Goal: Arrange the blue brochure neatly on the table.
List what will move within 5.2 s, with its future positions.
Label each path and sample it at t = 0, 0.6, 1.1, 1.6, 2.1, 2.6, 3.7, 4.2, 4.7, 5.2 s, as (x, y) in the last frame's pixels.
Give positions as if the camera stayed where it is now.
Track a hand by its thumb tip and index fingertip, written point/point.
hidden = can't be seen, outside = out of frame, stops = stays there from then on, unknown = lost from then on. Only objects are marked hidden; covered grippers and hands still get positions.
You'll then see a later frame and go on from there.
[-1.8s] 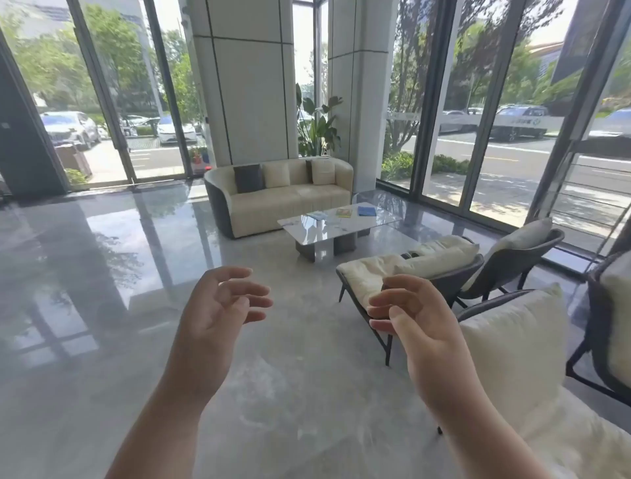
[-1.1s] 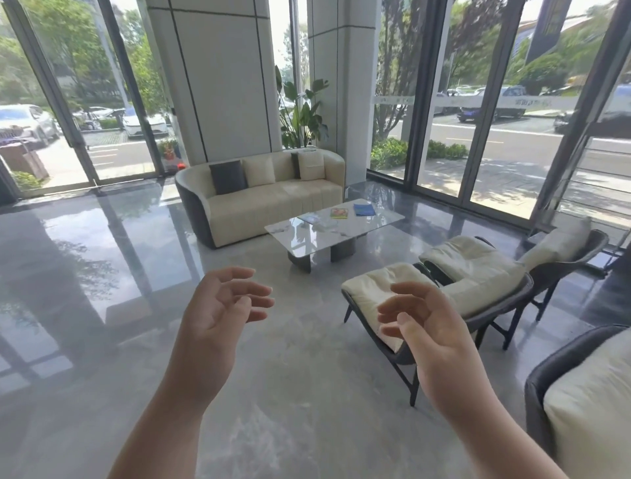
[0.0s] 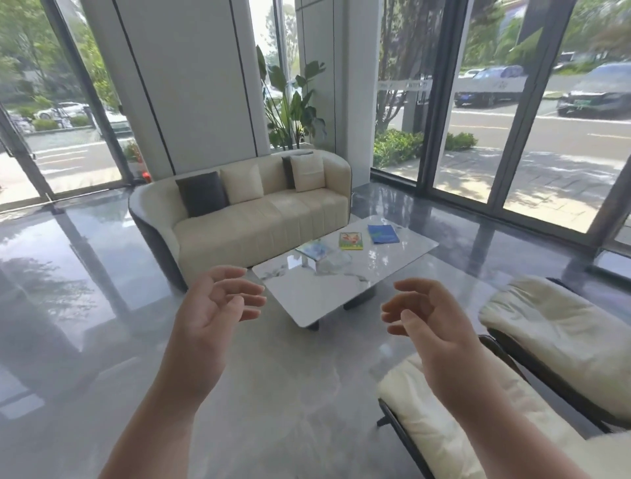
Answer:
blue brochure: (383, 234) (383, 234) (383, 234) (383, 234) (383, 234) (383, 234) (393, 223) (387, 227) (376, 243) (374, 241)
left hand: (238, 298)/(245, 275) (311, 187)/(316, 178) (329, 170)/(335, 162) (340, 159)/(344, 156) (361, 163)/(362, 159) (377, 206)/(378, 203) (379, 225)/(380, 220) (377, 237)/(379, 236) (368, 253)/(369, 252) (366, 255)/(365, 255)
right hand: (407, 314)/(393, 290) (387, 204)/(383, 192) (384, 181)/(379, 173) (381, 163)/(378, 157) (396, 166)/(391, 161) (402, 209)/(398, 207) (404, 222)/(400, 221) (381, 225)/(384, 227) (380, 242)/(378, 243) (374, 239)/(374, 240)

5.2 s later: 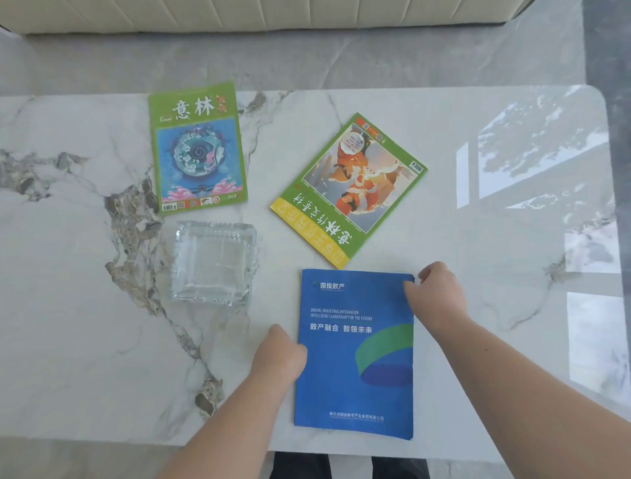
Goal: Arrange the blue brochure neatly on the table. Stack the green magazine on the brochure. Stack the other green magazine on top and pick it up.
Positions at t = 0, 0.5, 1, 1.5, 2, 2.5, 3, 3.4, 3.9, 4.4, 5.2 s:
green magazine with yellow band and orange figures: (349, 190) (349, 190) (357, 236) (351, 322) (348, 329) (348, 342) (322, 298) stops
green magazine with blue circular artwork: (198, 148) (198, 148) (198, 148) (198, 148) (198, 148) (198, 148) (198, 148) (191, 150) (193, 123) (340, 276) (355, 344)
left hand: (295, 345)/(291, 345) (303, 300)/(308, 297) (327, 254)/(340, 253) (311, 297)/(324, 289) (310, 302)/(308, 301) (291, 314)/(292, 309) (172, 203)/(171, 196) (150, 183)/(143, 188) (145, 147)/(144, 136) (280, 310)/(286, 305) (310, 380)/(303, 379)
right hand: (412, 283)/(419, 278) (354, 208)/(393, 213) (347, 264)/(338, 262) (452, 320)/(430, 318) (397, 336)/(401, 328) (403, 352)/(404, 354) (274, 205)/(272, 199) (235, 176)/(239, 183) (243, 154)/(241, 164) (381, 313)/(376, 304) (403, 369)/(406, 368)

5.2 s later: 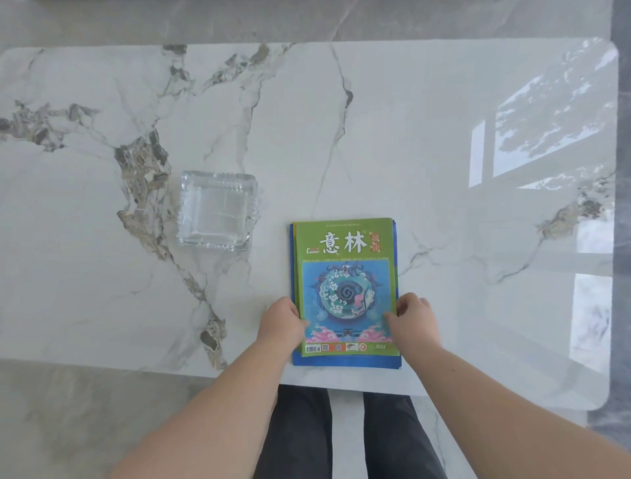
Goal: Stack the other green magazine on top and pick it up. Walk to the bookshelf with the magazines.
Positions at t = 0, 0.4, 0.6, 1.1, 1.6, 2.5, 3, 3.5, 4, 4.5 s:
blue brochure: (346, 360) (347, 361) (344, 363) (358, 414) hidden hidden hidden hidden hidden hidden
green magazine with blue circular artwork: (347, 289) (346, 291) (347, 289) (325, 202) hidden hidden hidden hidden hidden hidden
left hand: (304, 320)/(297, 317) (310, 302)/(292, 306) (305, 299)/(303, 296) (191, 265)/(207, 243) unknown
right hand: (390, 313)/(394, 312) (380, 309)/(397, 305) (376, 313)/(375, 304) (468, 242)/(453, 225) unknown

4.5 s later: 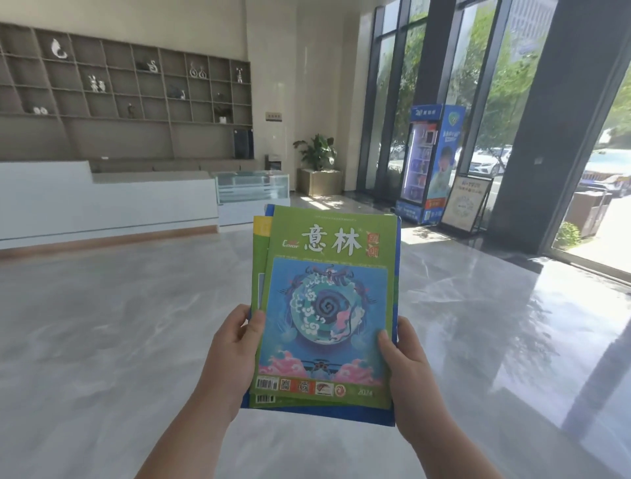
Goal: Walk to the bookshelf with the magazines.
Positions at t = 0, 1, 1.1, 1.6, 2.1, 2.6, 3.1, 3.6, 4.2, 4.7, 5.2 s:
blue brochure: (325, 413) (314, 184) (310, 180) (309, 169) (318, 148) (318, 147) (321, 146) (319, 145) (311, 143) (292, 143) (272, 141)
green magazine with yellow band and orange figures: (259, 277) (296, 156) (294, 154) (299, 149) (299, 145) (303, 144) (308, 144) (307, 143) (301, 142) (284, 142) (266, 141)
green magazine with blue circular artwork: (327, 306) (314, 163) (310, 161) (311, 155) (309, 148) (311, 146) (315, 146) (313, 145) (306, 144) (288, 143) (269, 142)
left hand: (262, 308)/(270, 323) (298, 161)/(300, 167) (296, 159)/(297, 164) (300, 154)/(301, 158) (301, 149)/(302, 150) (304, 147)/(305, 147) (308, 146)/(307, 146) (308, 146)/(309, 145) (302, 145)/(302, 143) (285, 145)/(285, 142) (267, 143)/(267, 141)
right hand: (378, 329)/(368, 319) (328, 174)/(326, 170) (323, 171)/(321, 167) (319, 162)/(319, 159) (317, 153)/(315, 150) (317, 151)/(316, 148) (320, 149)/(319, 147) (318, 148)/(317, 146) (311, 146)/(310, 144) (292, 145)/(291, 144) (272, 144)/(271, 143)

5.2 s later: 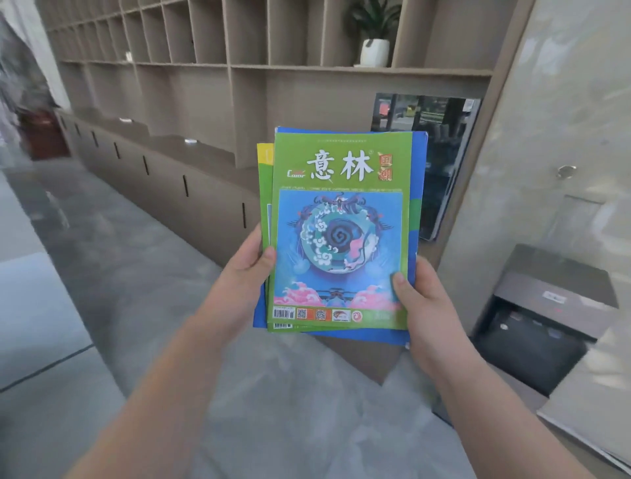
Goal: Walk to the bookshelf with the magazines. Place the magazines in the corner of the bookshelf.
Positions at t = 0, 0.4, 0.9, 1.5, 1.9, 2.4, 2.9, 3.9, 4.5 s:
blue brochure: (415, 235) (333, 154) (267, 129) (241, 119) (239, 123) (259, 132) (254, 131) (257, 141) (254, 137)
green magazine with yellow band and orange figures: (266, 212) (251, 146) (210, 118) (200, 109) (207, 115) (236, 128) (246, 141) (253, 148) (251, 144)
green magazine with blue circular artwork: (340, 232) (294, 157) (241, 130) (222, 117) (225, 121) (248, 132) (255, 140) stops
left hand: (276, 247)/(288, 217) (261, 164)/(264, 150) (218, 131)/(219, 125) (206, 119)/(207, 118) (210, 123)/(210, 122) (236, 132)/(240, 128) (247, 147)/(247, 144) (250, 154)/(253, 154) (246, 151)/(248, 151)
right hand: (394, 274)/(386, 258) (325, 180)/(320, 173) (263, 147)/(259, 140) (238, 131)/(235, 124) (236, 133)/(235, 130) (258, 141)/(257, 139) (251, 149)/(256, 145) stops

